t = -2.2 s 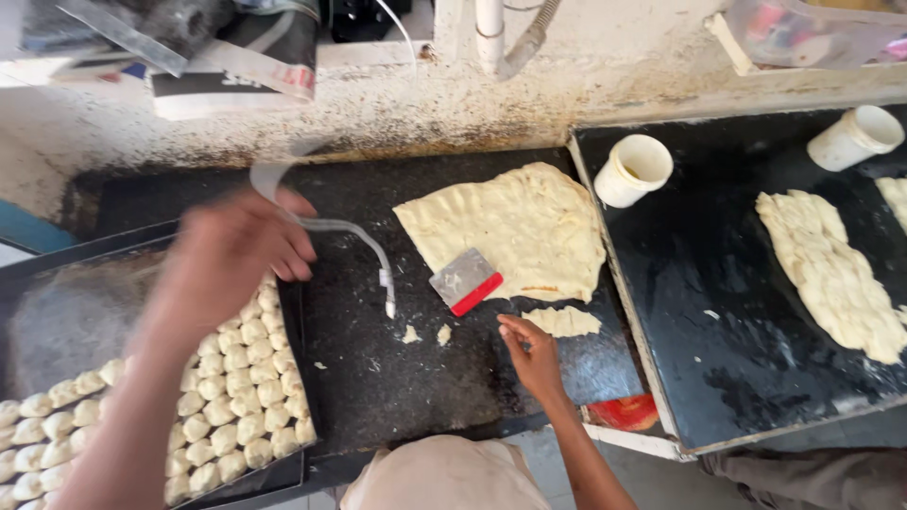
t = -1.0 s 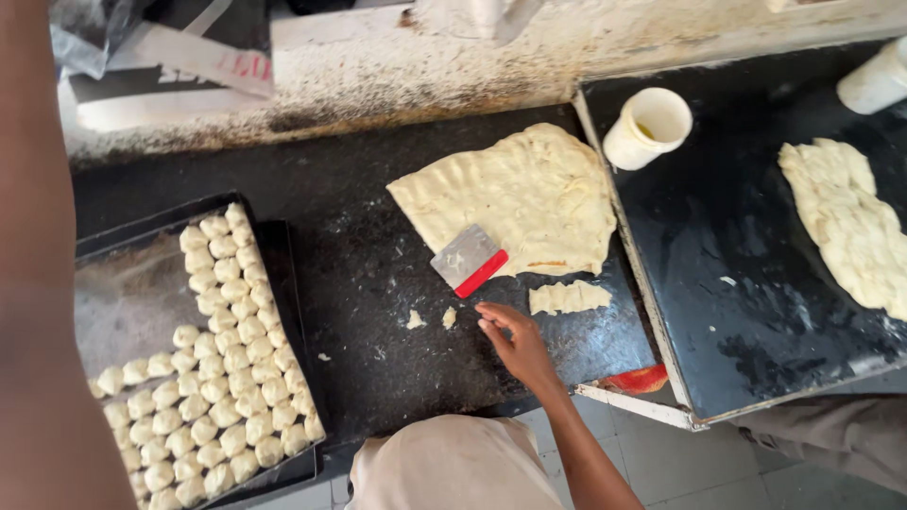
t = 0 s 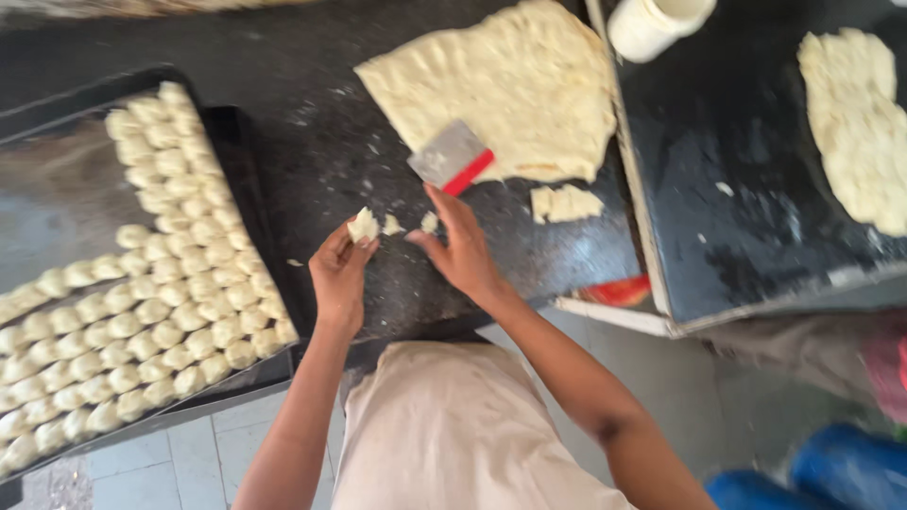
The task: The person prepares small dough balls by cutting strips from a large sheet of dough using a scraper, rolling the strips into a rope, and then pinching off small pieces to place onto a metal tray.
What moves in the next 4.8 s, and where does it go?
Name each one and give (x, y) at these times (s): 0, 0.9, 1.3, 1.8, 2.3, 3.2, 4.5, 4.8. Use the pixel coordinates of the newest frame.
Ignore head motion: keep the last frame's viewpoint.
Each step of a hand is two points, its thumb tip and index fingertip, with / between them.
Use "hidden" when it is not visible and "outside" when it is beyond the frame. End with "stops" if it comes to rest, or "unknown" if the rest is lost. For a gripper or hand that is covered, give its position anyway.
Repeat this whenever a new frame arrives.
small dough piece: (364, 225) (284, 282) (281, 266) (158, 289) (7, 343) (53, 228) (123, 245) (123, 245)
left hand: (374, 242)/(374, 223) (325, 272)/(332, 249) (314, 263)/(306, 250) (229, 279)/(215, 249) (101, 317)/(107, 275) (87, 225)/(59, 221) (356, 240)/(338, 208) (349, 245)/(336, 212)
right hand: (422, 243)/(425, 200) (342, 279)/(327, 274) (350, 279)/(348, 264) (247, 287)/(223, 283) (112, 317)/(71, 275) (359, 242)/(360, 219) (391, 227)/(377, 205) (401, 238)/(388, 230)

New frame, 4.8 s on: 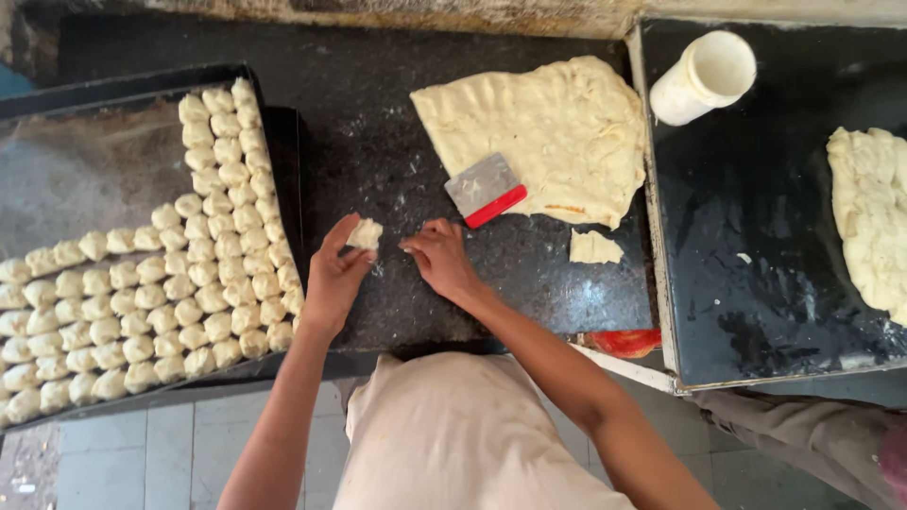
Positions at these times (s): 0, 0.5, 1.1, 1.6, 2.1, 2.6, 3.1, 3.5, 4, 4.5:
small dough piece: (364, 235) (453, 254) (455, 254) (402, 281) (309, 275) (168, 276) (142, 290) outside (65, 242) (117, 229)
small dough piece: (587, 246) (587, 246) (587, 246) (587, 246) (587, 246) (587, 246) (587, 246) (587, 246) (587, 246) (531, 248)
left hand: (365, 251)/(357, 219) (426, 264)/(432, 244) (424, 245)/(429, 224) (384, 298)/(399, 271) (304, 287)/(315, 251) (185, 283)/(183, 247) (150, 289)/(170, 253) outside (140, 216)/(133, 203) (432, 276)/(435, 244)
right hand: (414, 252)/(403, 243) (451, 262)/(458, 231) (478, 271)/(483, 241) (408, 290)/(406, 258) (329, 297)/(319, 282) (339, 278)/(340, 241) (142, 274)/(131, 242) (86, 238)/(45, 217) (408, 249)/(406, 242) (529, 249)/(535, 241)

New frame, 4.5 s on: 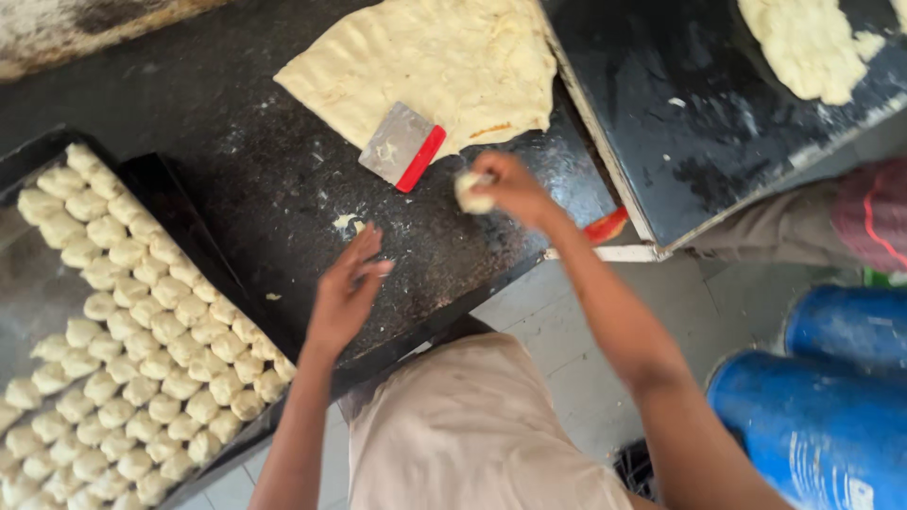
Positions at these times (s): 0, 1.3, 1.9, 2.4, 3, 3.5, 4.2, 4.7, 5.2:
small dough piece: (473, 193) (257, 303) (165, 346) (46, 386) (49, 334) stops
small dough piece: hidden (402, 192) (402, 192) (402, 192) (402, 192) (411, 179) (337, 268) (330, 270) (283, 290)
left hand: (380, 264)/(371, 230) (254, 320)/(241, 310) (151, 375)/(139, 340) outside (67, 364)/(30, 338) (272, 304)/(261, 276) (344, 270)/(321, 224) (342, 279)/(330, 260) (285, 289)/(275, 269)
right hand: (473, 193)/(476, 183) (304, 336)/(297, 324) (178, 385)/(142, 391) (15, 426)/outside (164, 306)/(144, 287) (416, 183)/(406, 169) (364, 264)/(343, 251) (347, 268)/(332, 249) (318, 286)/(298, 264)

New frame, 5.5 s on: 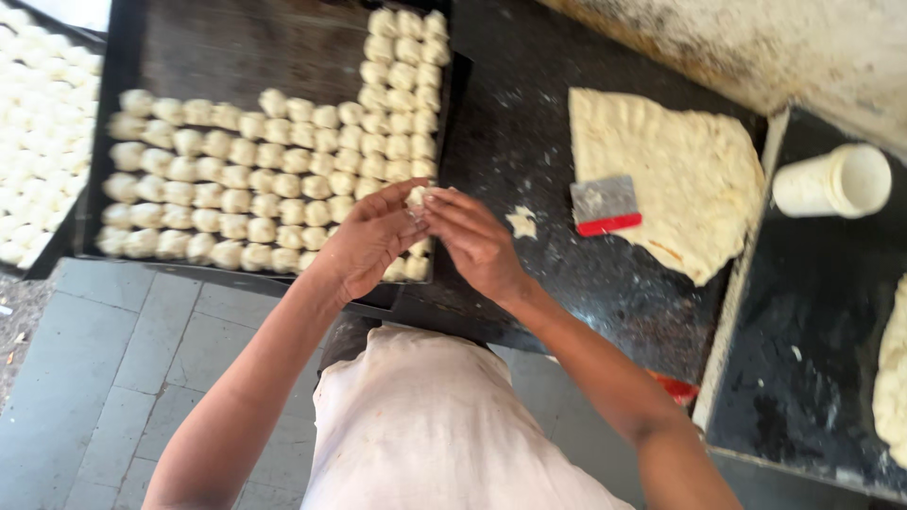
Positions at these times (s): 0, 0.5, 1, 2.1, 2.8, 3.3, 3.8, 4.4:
metal dough scraper with red handle: (605, 205) (605, 205) (605, 205) (621, 139) (591, 135) (628, 218) (637, 223) (637, 223)
long dough strip: hidden hidden hidden hidden (589, 170) (589, 170) (565, 184) (593, 287)
small dough piece: (421, 200) (215, 145) hidden hidden (247, 97) stops
left hand: (416, 208)/(430, 180) (208, 137)/(230, 110) (220, 73)/(226, 56) (498, 271)/(498, 240) (488, 272)/(481, 248) (489, 266)/(480, 253) (515, 253)/(527, 251) (568, 291)/(566, 275)
right hand: (436, 233)/(425, 213) (233, 161)/(220, 112) (297, 93)/(291, 77) (646, 151)/(660, 157) (611, 145)/(631, 121) (657, 193)/(701, 182) (556, 190)/(576, 162) (643, 312)/(643, 285)

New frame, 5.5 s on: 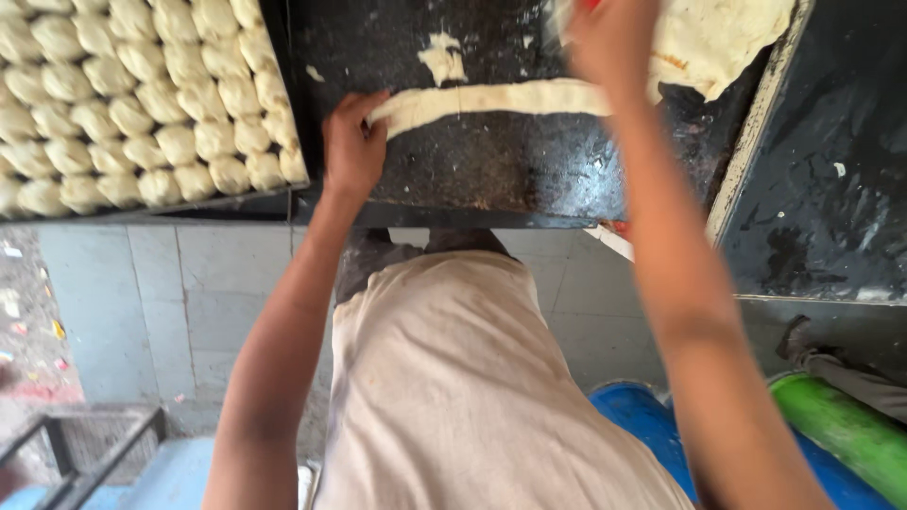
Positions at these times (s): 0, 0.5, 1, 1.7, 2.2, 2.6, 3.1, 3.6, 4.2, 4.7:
metal dough scraper with red handle: (570, 17) (432, 18) (495, 92) (593, 65) (639, 74) outside stops
long dough strip: (503, 98) (555, 71) stops
small dough piece: hidden (374, 100) (386, 114) (475, 59) (468, 82) (499, 73) (443, 73) (292, 33) outside outside
left hand: (386, 119)/(385, 87) (369, 120)/(360, 80) (366, 90)/(369, 70) (452, 69)/(472, 49) (472, 74)/(481, 38) (502, 69)/(514, 35) (434, 76)/(438, 52) (276, 48)/(271, 23) outside outside
right hand: outside (420, 25)/outside (510, 63)/(536, 44) (611, 55)/(639, 41) (683, 18)/(710, 14) (522, 90)/(525, 57) (465, 106)/(465, 87) (313, 85)/(290, 43) outside (215, 36)/(179, 10)

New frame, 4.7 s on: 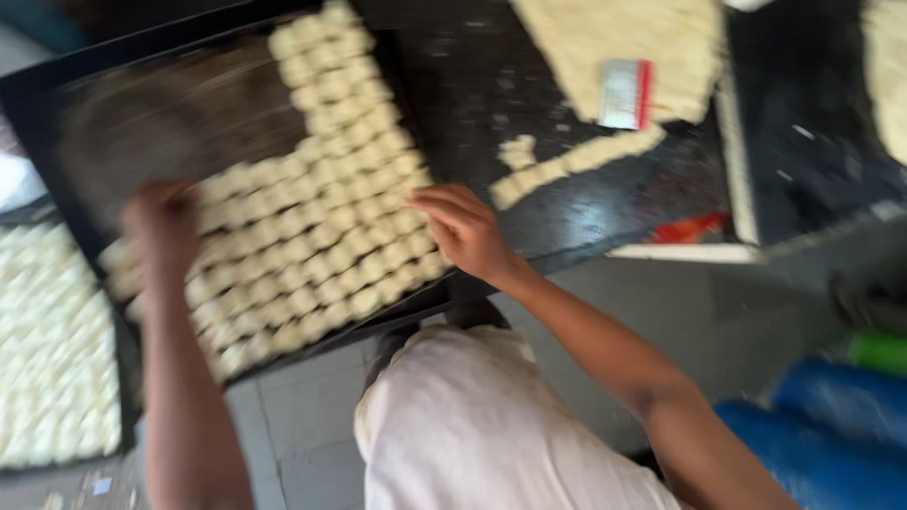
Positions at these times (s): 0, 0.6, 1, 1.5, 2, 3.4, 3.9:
small dough piece: (251, 221) (234, 188) stops
small dough piece: (506, 191) (483, 196) (518, 174) (519, 178) (433, 219) (239, 200) hidden
small dough piece: (529, 178) (529, 178) (529, 178) hidden hidden (498, 191) (496, 178)
left hand: (194, 187)/(200, 181) (521, 184)/(525, 166) (572, 187)/(583, 167) (555, 184)/(550, 173) (441, 241)/(442, 202) (508, 187)/(515, 172) (526, 168)/(529, 159)
right hand: (434, 215)/(418, 205) (548, 202)/(537, 178) (586, 172)/(581, 144) (590, 198)/(584, 162) (453, 225)/(433, 189) (542, 192)/(544, 158) (569, 192)/(562, 180)

